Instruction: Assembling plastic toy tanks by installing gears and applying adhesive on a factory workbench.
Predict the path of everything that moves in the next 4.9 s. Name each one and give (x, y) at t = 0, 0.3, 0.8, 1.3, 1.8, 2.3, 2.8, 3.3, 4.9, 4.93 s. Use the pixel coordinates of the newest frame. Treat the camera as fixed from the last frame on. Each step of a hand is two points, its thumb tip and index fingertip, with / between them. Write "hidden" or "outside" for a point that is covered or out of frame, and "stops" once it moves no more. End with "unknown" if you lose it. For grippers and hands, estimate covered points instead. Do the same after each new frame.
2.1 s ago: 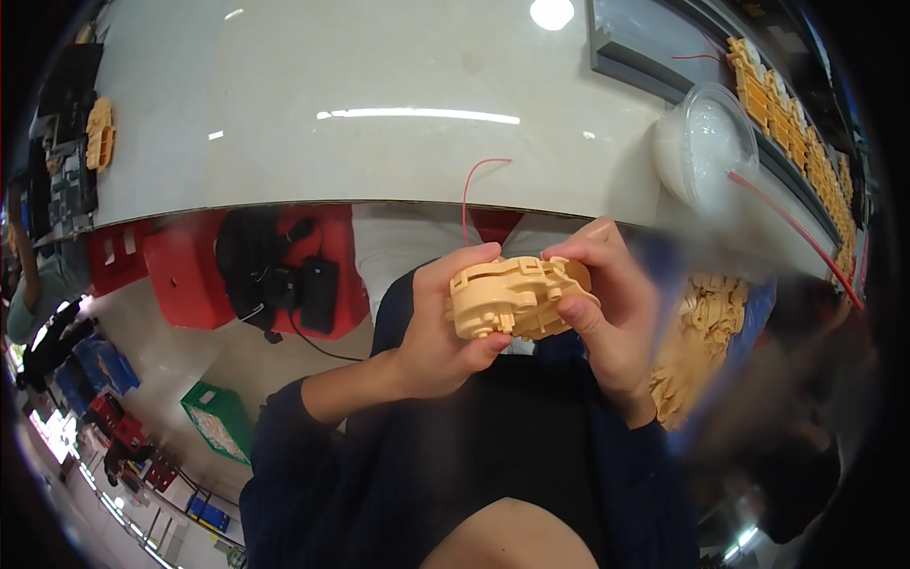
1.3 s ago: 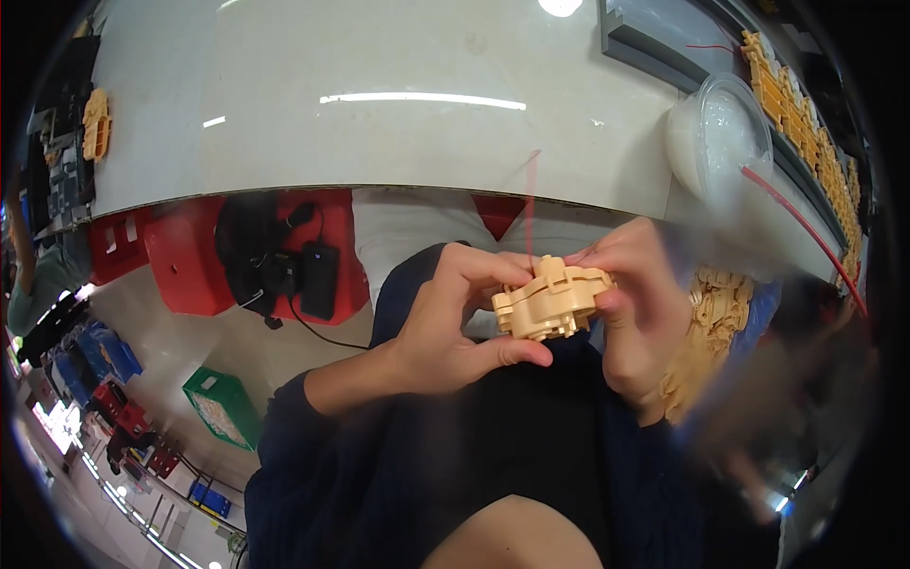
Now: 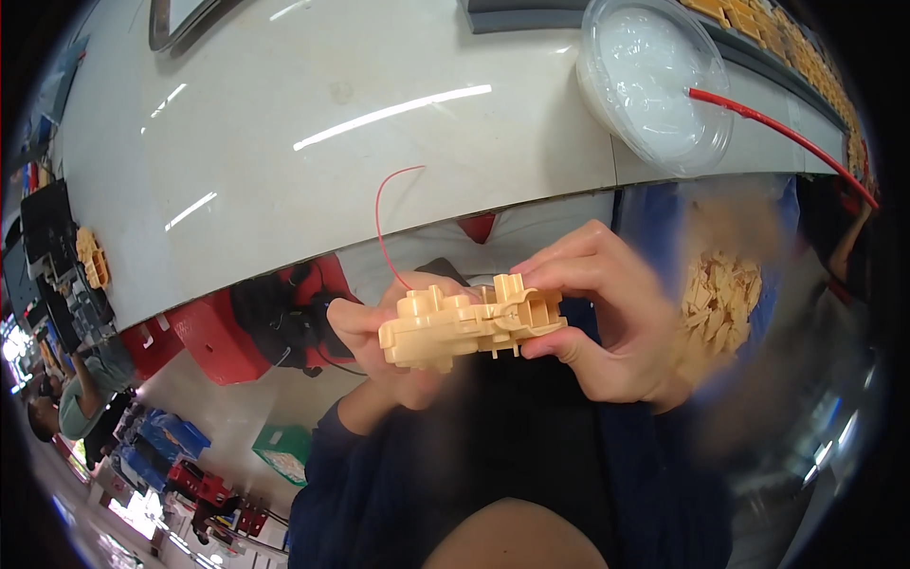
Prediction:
tan gearbox housing with red wire: (469, 323) (474, 326) (505, 308) (499, 314) (479, 289) (462, 292) (520, 329) (523, 341) (537, 369) (531, 365)
left hand: (448, 356)/(385, 315) (438, 389)/(378, 319) (473, 391)/(408, 283) (467, 340)/(463, 289) (404, 313)/(419, 251) (376, 264)/(428, 238) (383, 259)/(487, 263) (475, 349)/(502, 229) (500, 370)/(530, 379) (496, 365)/(526, 374)
right hand: (521, 353)/(530, 281) (513, 347)/(531, 290) (532, 354)/(531, 291) (543, 353)/(556, 269) (532, 360)/(549, 265) (532, 384)/(546, 262) (549, 384)/(591, 320) (583, 423)/(638, 362) (531, 410)/(556, 369) (529, 411)/(555, 365)

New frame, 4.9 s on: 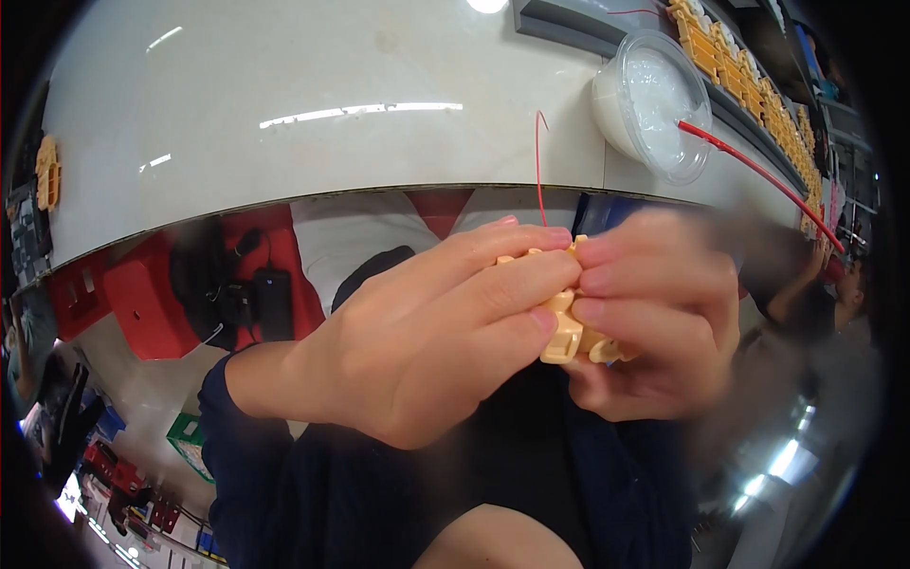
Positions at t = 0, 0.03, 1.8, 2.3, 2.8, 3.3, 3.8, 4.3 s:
tan gearbox housing with red wire: (563, 310) (557, 307) (390, 1) (387, 15) outside outside (300, 168) outside
left hand: (504, 327)/(576, 303) (499, 323)/(572, 298) outside outside outside outside/(404, 2) (338, 358)/(290, 57) (289, 126)/outside
right hand: (549, 358)/(592, 301) (547, 359)/(589, 299) outside/(472, 22) (594, 18)/(496, 47) (485, 122)/outside (488, 175)/outside (689, 83)/(545, 6) outside

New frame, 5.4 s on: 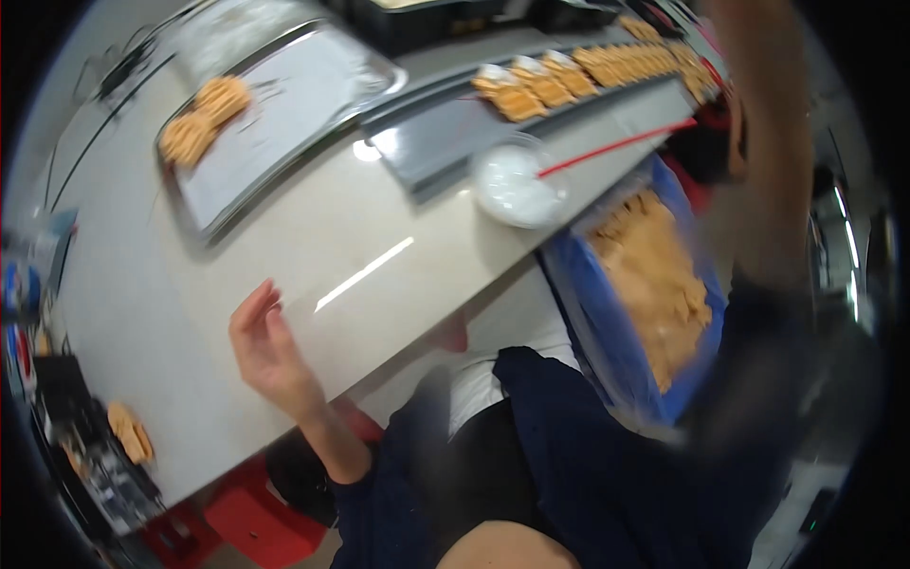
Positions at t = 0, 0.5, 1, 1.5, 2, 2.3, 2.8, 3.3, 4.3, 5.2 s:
tan gearbox base with white gears: (508, 92) (508, 92) (484, 101) (450, 119) (548, 256) (600, 290) (586, 290) (554, 282) (521, 325) (501, 336)
tan plastic gearbox cover: hidden hidden hidden hidden (655, 277) (647, 279) (652, 252) (559, 273) (529, 336) (508, 347)
left hand: (269, 318)/(264, 296) (460, 110)/(444, 115) (459, 98)/(448, 109) (405, 130)/(380, 127) (519, 293)/(443, 240) (591, 321)/(545, 262) (589, 307)/(556, 268) (525, 298)/(520, 264) (531, 361)/(500, 323) (510, 363)/(476, 336)
right hand: outside (666, 224)/(661, 216) (610, 219)/(613, 209) (616, 219)/(620, 208) (650, 276)/(655, 265) (633, 281)/(643, 261) (643, 271)/(656, 245) (569, 304)/(565, 261) (528, 332)/(511, 303) (527, 330)/(513, 312)

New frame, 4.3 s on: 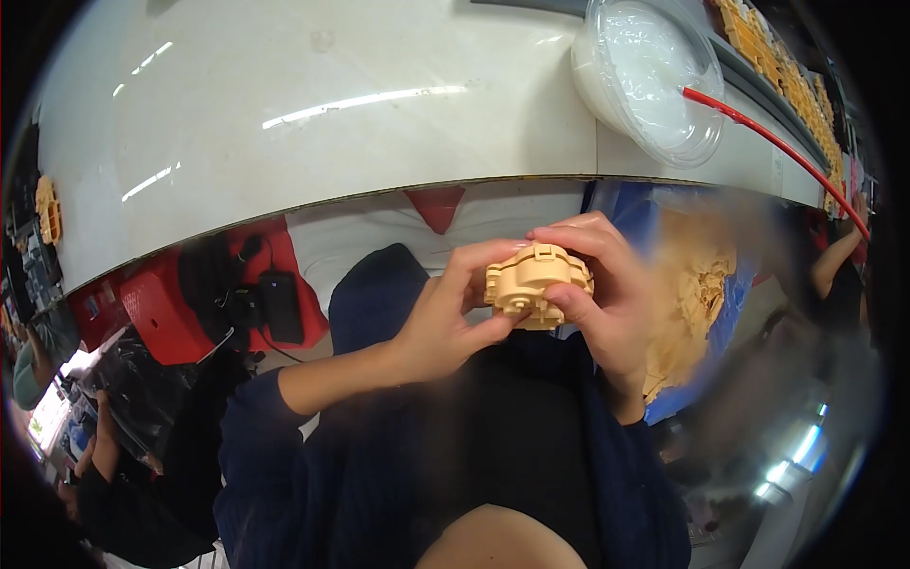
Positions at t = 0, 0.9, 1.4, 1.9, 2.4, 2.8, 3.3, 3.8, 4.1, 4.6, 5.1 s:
tan gearbox base with white gears: (537, 270) (503, 262) (504, 259) (482, 238) (462, 312) (442, 347) (468, 354) hidden hidden hidden hidden
tan plastic gearbox cover: (537, 294) (502, 283) (501, 277) (479, 249) (459, 320) (438, 334) (467, 332) hidden hidden hidden hidden
tan gearbox base with white gears: (706, 5) (706, 5) (706, 5) (706, 5) (706, 5) (706, 5) (706, 5) (706, 5) (706, 5) (706, 5) outside
left hand: (514, 321)/(512, 246) (486, 304)/(469, 240) (483, 298)/(442, 234) (452, 270)/(413, 199) (385, 339)/(383, 232) (365, 221)/(441, 238) (388, 141)/(483, 239) (175, 74)/(244, 26) (185, 90)/(239, 51) outside outside
right hand: (542, 293)/(550, 234) (543, 292)/(542, 247) (525, 280)/(544, 238) (536, 281)/(549, 224) (517, 316)/(523, 290) (510, 399)/(500, 396) (553, 387)/(530, 422) unknown

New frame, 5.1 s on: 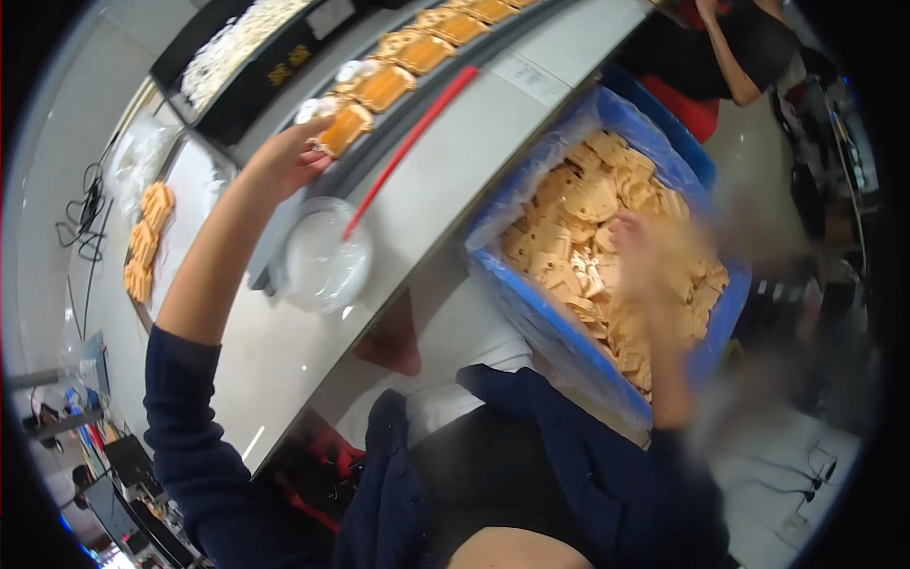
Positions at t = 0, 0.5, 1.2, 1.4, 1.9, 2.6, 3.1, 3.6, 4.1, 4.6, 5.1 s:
tan gearbox base with white gears: (336, 124) (310, 128) (443, 363) (461, 347) (458, 328) (442, 331) (431, 374) (420, 369) (410, 370) (406, 366) (437, 352)
tan plastic gearbox cover: hidden hidden (620, 230) (617, 237) (490, 317) (448, 322) (437, 386) (426, 380) (416, 382) (412, 377) (440, 355)
left hand: (332, 117)/(322, 138) (296, 127)/(301, 131) (446, 378)/(416, 324) (475, 360)/(440, 306) (434, 337)/(444, 292) (455, 341)/(428, 311) (459, 399)/(417, 369) (442, 407)/(410, 355) (415, 413)/(397, 357) (404, 415)/(379, 362) (396, 418)/(368, 374)
right hand: (616, 228)/(616, 218) (589, 223)/(581, 194) (602, 233)/(621, 204) (602, 247)/(621, 207) (478, 344)/(482, 285) (456, 348)/(444, 296) (440, 382)/(423, 354) (433, 373)/(427, 344) (428, 373)/(427, 343) (435, 376)/(426, 343) (453, 345)/(447, 321)

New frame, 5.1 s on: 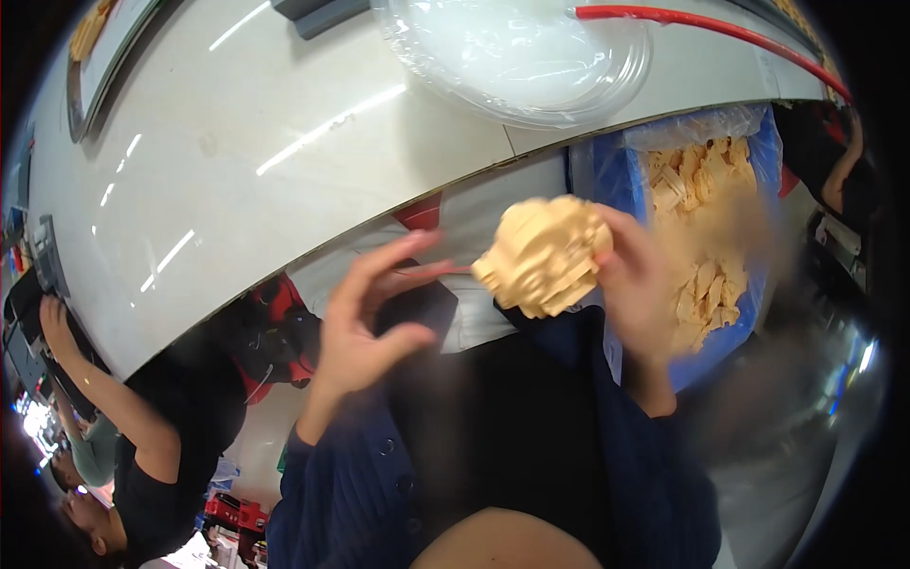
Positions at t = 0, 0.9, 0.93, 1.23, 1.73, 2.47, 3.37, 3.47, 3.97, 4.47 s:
tan gearbox base with white gears: (542, 256) (478, 263) (478, 263) (470, 288) (484, 360) (455, 406) (422, 403) (414, 394) hidden hidden
tan plastic gearbox cover: (542, 262) (478, 261) (478, 261) (470, 296) (483, 385) (453, 424) (428, 439) (419, 422) hidden hidden
left hand: (433, 330)/(405, 240) (426, 236)/(462, 237) (428, 236)/(463, 239) (439, 323)/(435, 255) (435, 431)/(431, 346) (480, 404)/(463, 363) (440, 502)/(296, 232) (365, 451)/(289, 230) (53, 225)/(71, 146) (142, 196)/(153, 159)
right hand: (579, 261)/(570, 218) (529, 261)/(513, 301) (529, 261)/(515, 305) (535, 324)/(516, 284) (540, 418)/(538, 346) (476, 410)/(476, 399) (533, 411)/(544, 332) (563, 449)/(597, 300) unknown

